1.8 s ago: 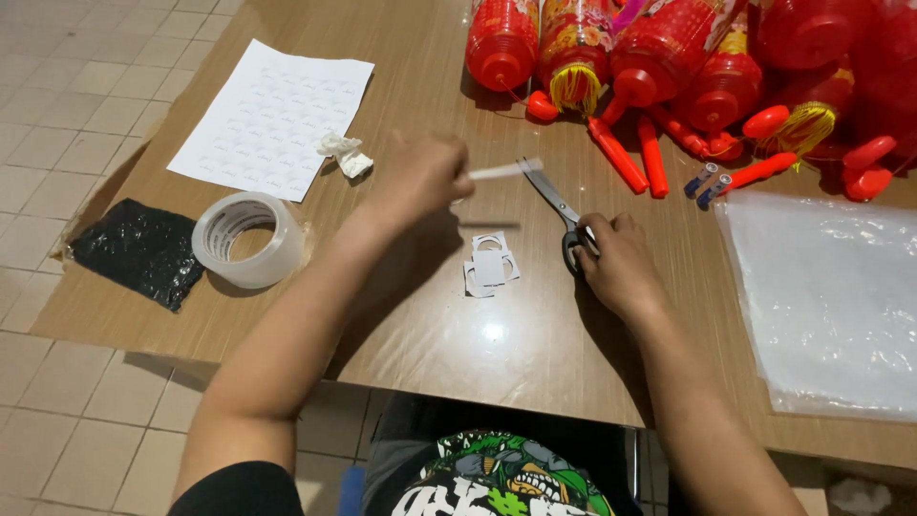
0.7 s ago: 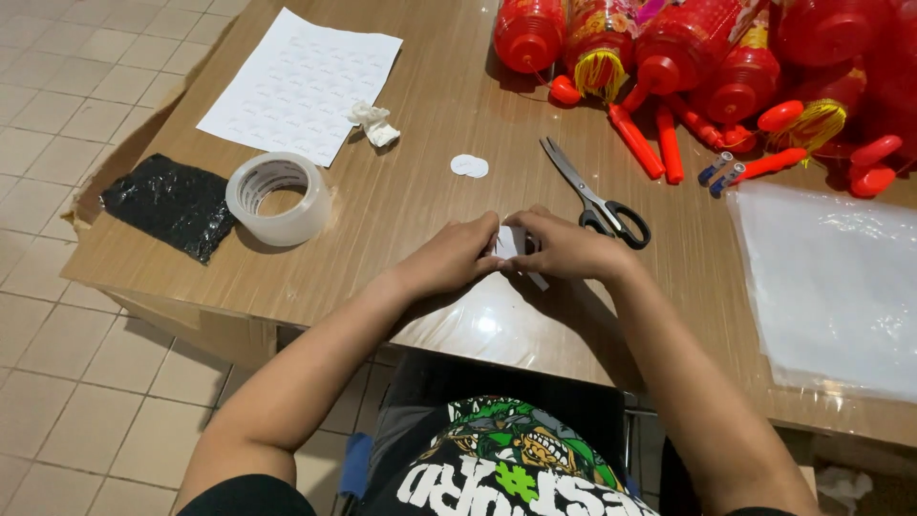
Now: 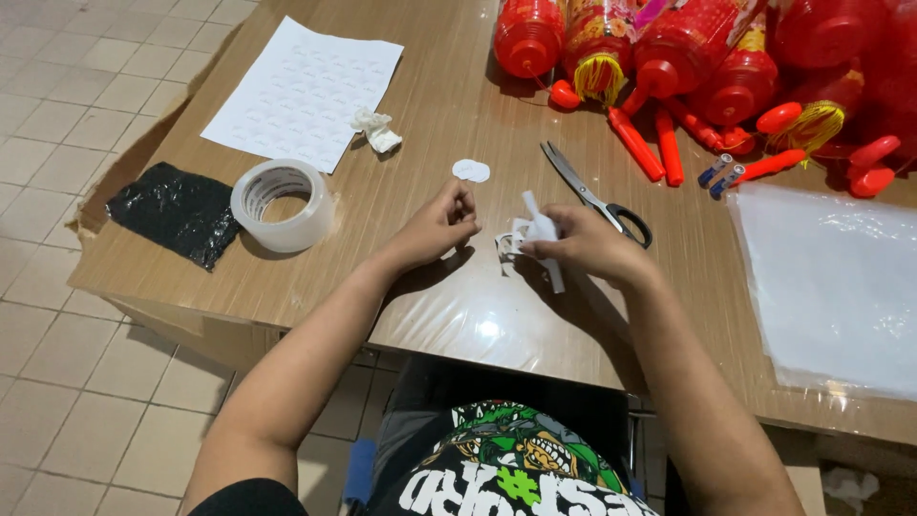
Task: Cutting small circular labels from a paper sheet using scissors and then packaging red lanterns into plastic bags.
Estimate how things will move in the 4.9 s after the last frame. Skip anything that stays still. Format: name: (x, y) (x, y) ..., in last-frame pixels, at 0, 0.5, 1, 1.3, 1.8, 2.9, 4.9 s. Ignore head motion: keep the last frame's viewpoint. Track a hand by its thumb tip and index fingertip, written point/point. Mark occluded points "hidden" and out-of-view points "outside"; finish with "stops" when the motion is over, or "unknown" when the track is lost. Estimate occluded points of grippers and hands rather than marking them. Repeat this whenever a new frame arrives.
white paper strip: (543, 241) outside hidden hidden hidden hidden hidden
bunch of white paper scraps: (532, 234) outside hidden hidden hidden hidden hidden
small white paper scrap: (506, 249) (527, 244) (519, 252) (518, 256) (510, 248) hidden hidden
left hand: (473, 228)/(472, 210) (519, 244)/(517, 231) (523, 242)/(520, 238) (519, 238)/(515, 243) (506, 194)/(511, 189) (514, 197)/(517, 200) (482, 109)/(481, 100)
right hand: (528, 257)/(530, 239) (912, 431)/outside outside (795, 400)/(777, 386) (518, 271)/(515, 245) outside (796, 440)/(751, 387)

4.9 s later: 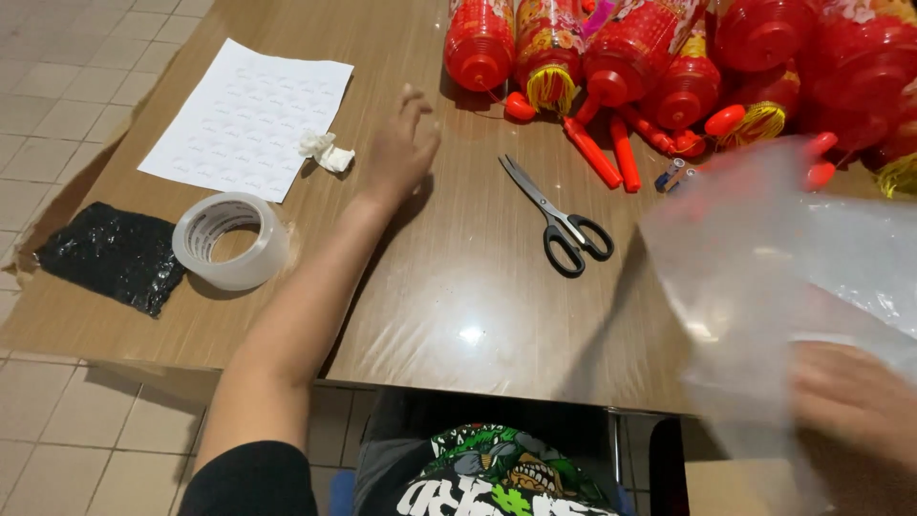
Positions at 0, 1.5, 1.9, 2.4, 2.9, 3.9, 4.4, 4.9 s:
black-handled scissors: (555, 216) (620, 275) (640, 294) (769, 289) (769, 280) (766, 271) stops
clear plastic bag: (738, 308) (483, 311) (500, 293) (516, 274) (529, 274) stops
red printed lantern: (633, 46) (633, 46) (633, 46) (633, 46) (633, 46) (635, 25) outside (681, 8)
left hand: (431, 127)/(430, 117) (420, 199)/(416, 197) (427, 189)/(420, 171) (448, 179)/(429, 158) (468, 194)/(448, 153) (466, 218)/(459, 203) (467, 217)/(463, 200) (465, 218)/(457, 187)
right hand: (757, 451)/(710, 402) (641, 297)/(641, 272) (640, 336)/(657, 304) (757, 314)/(780, 299) (753, 303)/(794, 288) (627, 23)/(681, 87) outside outside

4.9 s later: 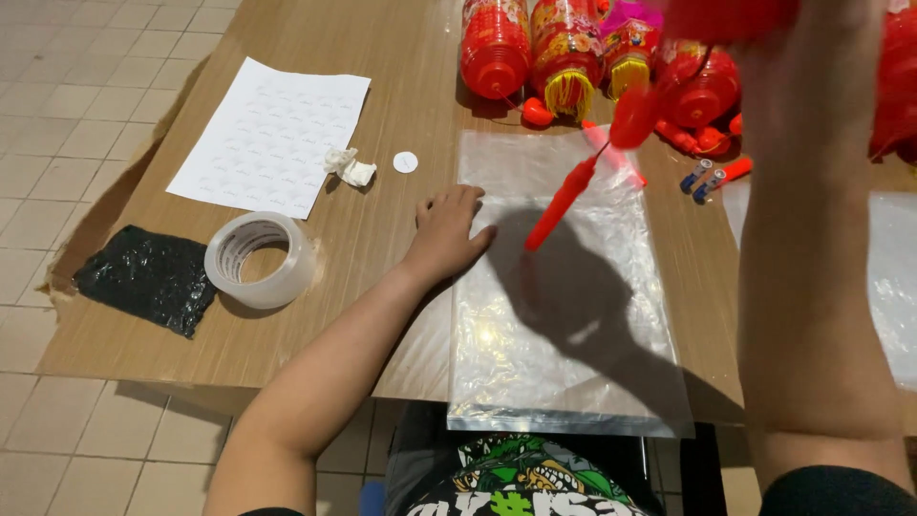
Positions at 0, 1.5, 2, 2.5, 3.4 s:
red printed lantern: (724, 17) (513, 213) stops
red printed lantern: (496, 46) (461, 35) (451, 48) (440, 43) (419, 23)
red lantern with yellow tassel: (566, 50) (529, 35) (523, 39) (504, 35) (496, 34)
small lantern with pink top: (630, 43) (630, 43) (630, 43) (643, 4) (561, 22)
left hand: (491, 228)/(482, 197) (489, 11)/outside (472, 35)/(446, 4) (485, 14)/outside (521, 31)/(483, 3)
right hand: outside (541, 21)/(552, 9) (516, 27)/(533, 8) (591, 11)/outside (565, 39)/(595, 3)

